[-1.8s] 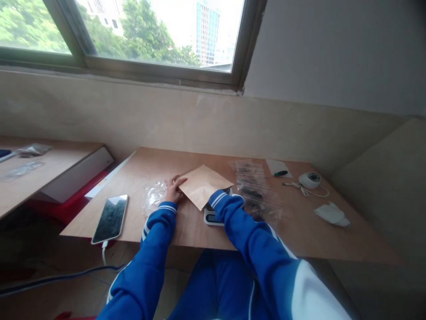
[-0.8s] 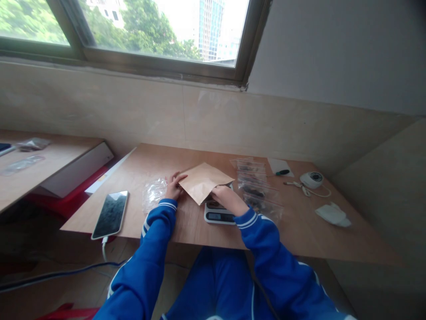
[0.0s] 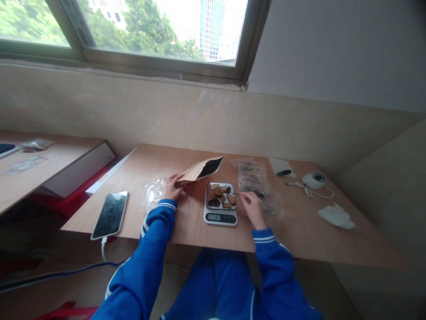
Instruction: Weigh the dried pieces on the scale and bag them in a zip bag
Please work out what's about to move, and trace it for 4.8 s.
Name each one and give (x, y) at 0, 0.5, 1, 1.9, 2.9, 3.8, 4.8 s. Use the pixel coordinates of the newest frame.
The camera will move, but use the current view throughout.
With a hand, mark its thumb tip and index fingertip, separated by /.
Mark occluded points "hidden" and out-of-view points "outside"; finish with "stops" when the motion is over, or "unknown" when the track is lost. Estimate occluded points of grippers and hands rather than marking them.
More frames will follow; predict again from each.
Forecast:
brown paper pouch: (200, 170) (199, 169) (199, 170) (196, 163) (194, 166) (184, 167) (181, 171)
clear zip bag: (154, 193) (154, 193) (154, 193) (154, 193) hidden (148, 209) (195, 203)
right hand: (242, 195)/(237, 194) (240, 197)/(232, 193) (253, 216)/(244, 213) (256, 228)/(247, 226) (261, 228)/(255, 224) (185, 174)/(187, 165) (198, 215)/(195, 211)

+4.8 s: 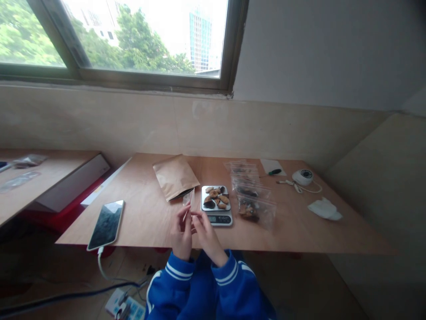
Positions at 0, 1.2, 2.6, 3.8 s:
clear zip bag: (188, 204) (199, 217) (193, 202) (191, 203)
left hand: (188, 216)/(188, 207) (197, 219)/(199, 207) (189, 200)/(188, 193) (181, 202)/(181, 195)
right hand: (193, 216)/(191, 213) (201, 214)/(202, 217) (220, 202)/(216, 198) (211, 190)/(207, 185)

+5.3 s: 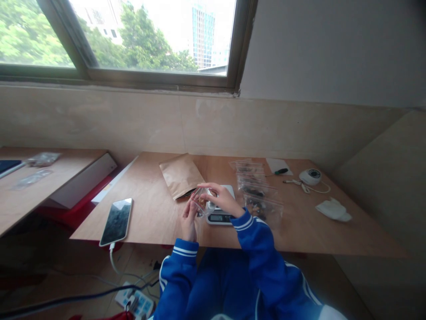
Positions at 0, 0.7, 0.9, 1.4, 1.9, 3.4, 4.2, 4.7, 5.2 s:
clear zip bag: (199, 204) (195, 205) (196, 205) (199, 204) (198, 206) (216, 211) (224, 216) (222, 215) (221, 212)
brown dried pieces: (204, 198) (197, 207) (198, 208) (201, 206) (200, 208) (216, 219) (224, 222) (222, 217) (221, 216)
left hand: (193, 202)/(194, 194) (185, 203)/(187, 196) (186, 203)/(188, 196) (190, 200)/(192, 194) (190, 201)/(191, 195) (200, 203)/(202, 202) (205, 206)/(204, 208) (200, 206)/(200, 207) (201, 204)/(201, 203)
right hand: (202, 194)/(198, 186) (215, 201)/(212, 192) (218, 201)/(213, 192) (217, 187)/(217, 175) (224, 197)/(219, 192) (230, 201)/(230, 201) (249, 202)/(241, 201) (247, 204)/(244, 205) (239, 202)/(237, 201)

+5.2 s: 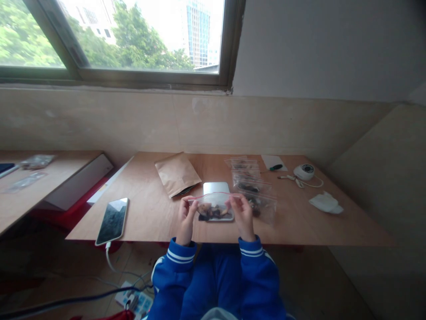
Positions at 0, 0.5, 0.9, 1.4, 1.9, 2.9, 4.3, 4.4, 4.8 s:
left hand: (195, 201)/(195, 200) (197, 201)/(197, 201) (195, 201)/(196, 202) (197, 203)/(198, 203) (203, 206)/(203, 205) (206, 209)/(206, 210) stops
right hand: (232, 197)/(231, 197) (231, 198)/(229, 200) (233, 200)/(229, 201) (235, 199)/(233, 200) (228, 202)/(227, 203) (222, 207)/(220, 207) (216, 207)/(214, 205) (216, 206)/(214, 204) (216, 207)/(214, 208)

